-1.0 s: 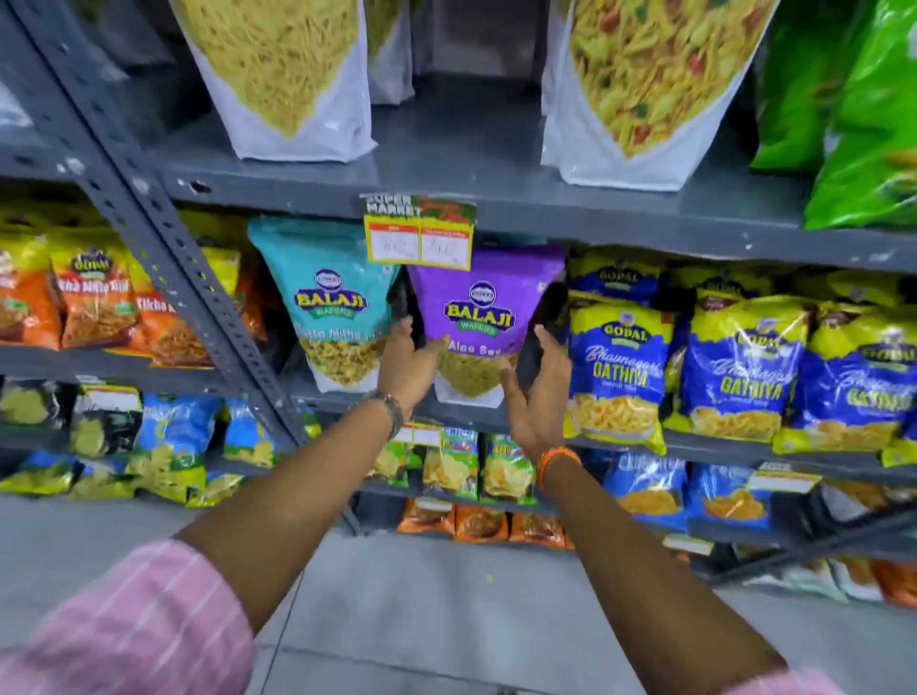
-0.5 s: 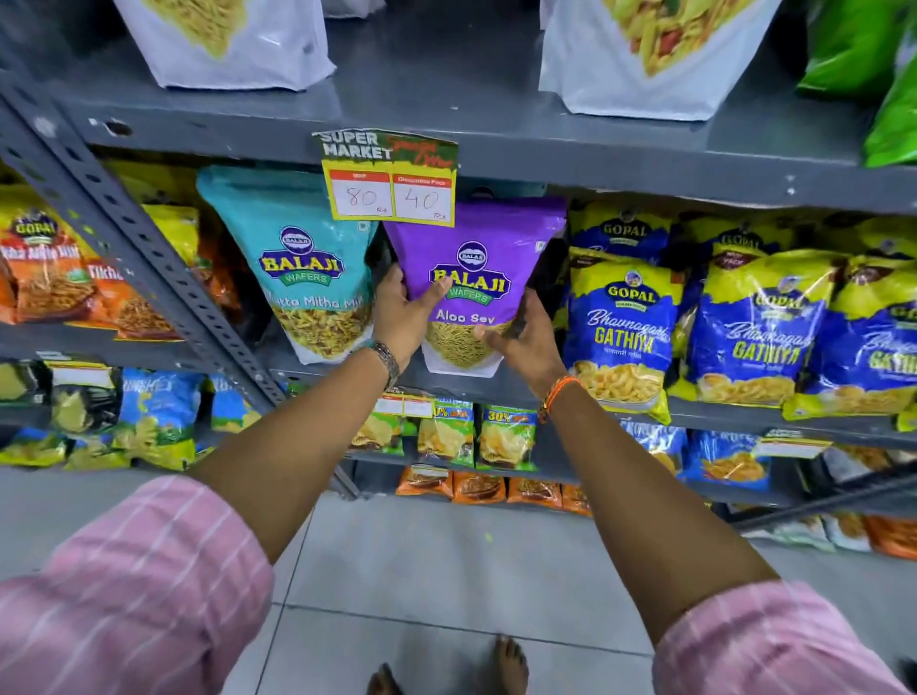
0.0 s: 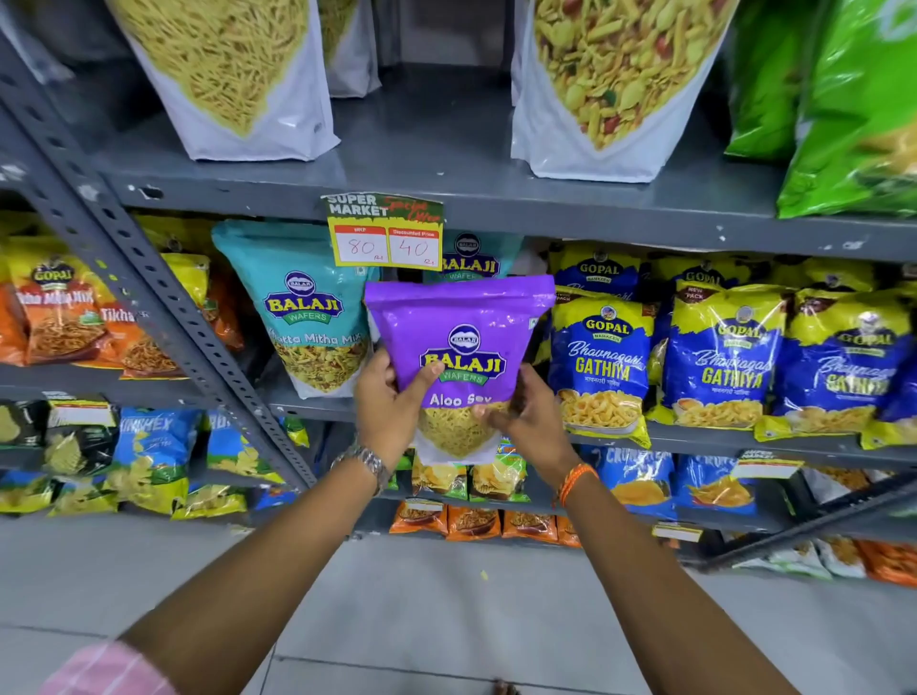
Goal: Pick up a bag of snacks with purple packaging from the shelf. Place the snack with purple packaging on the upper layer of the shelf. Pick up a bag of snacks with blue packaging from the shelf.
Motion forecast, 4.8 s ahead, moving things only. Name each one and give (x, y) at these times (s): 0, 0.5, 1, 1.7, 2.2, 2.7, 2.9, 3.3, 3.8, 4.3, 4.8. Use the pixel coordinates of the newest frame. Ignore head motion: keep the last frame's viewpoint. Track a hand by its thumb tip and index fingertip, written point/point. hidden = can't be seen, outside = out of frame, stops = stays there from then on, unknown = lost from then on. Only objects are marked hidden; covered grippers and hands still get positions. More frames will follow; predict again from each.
purple Balaji Aloo Sev snack bag: (461, 373) (437, 375) (405, 103) outside outside stops
teal-blue Balaji Khatta Mitha Mix snack bag: (619, 57) (619, 57) (619, 57) (619, 57) (619, 57) outside outside outside outside (486, 337) (464, 341)
left hand: (439, 368)/(421, 351) (406, 366)/(383, 338) outside outside outside (619, 107)/(525, 26) (620, 115)/(565, 60) (655, 140)/(585, 69) (623, 240)/(542, 121) (483, 439)/(433, 359) (470, 413)/(431, 367)
right hand: (475, 409)/(493, 368) (469, 422)/(491, 365) (463, 171)/(497, 92) outside outside outside outside outside outside (544, 334)/(562, 284) (494, 338)/(506, 304)

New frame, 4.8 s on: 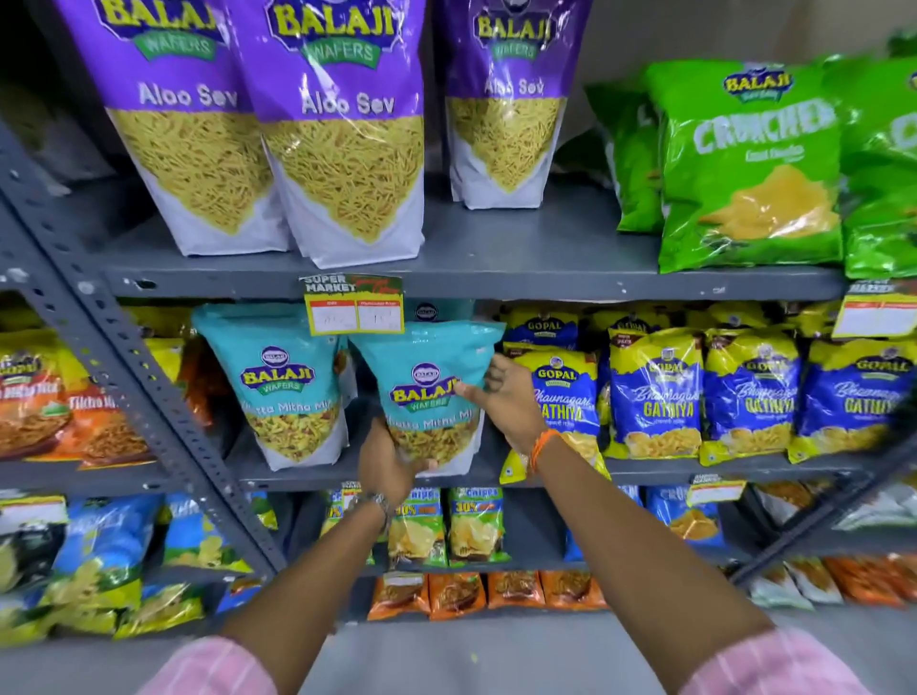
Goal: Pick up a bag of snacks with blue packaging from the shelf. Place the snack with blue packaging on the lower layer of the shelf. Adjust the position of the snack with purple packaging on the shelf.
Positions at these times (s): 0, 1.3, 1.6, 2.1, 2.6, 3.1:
purple Balaji Aloo Sev snack bag: (341, 89) (341, 89) (341, 89) (353, 89) (519, 74) (523, 94)
left hand: (440, 465)/(401, 425) (368, 420)/(344, 394) (327, 264)/(263, 222) (371, 251)/(316, 200) (505, 226)/(450, 186) (501, 235)/(446, 177)
right hand: (455, 390)/(463, 360) (482, 361)/(506, 348) (416, 217)/(457, 182) (403, 169)/(413, 127) (543, 149)/(555, 114) (539, 179)/(557, 145)

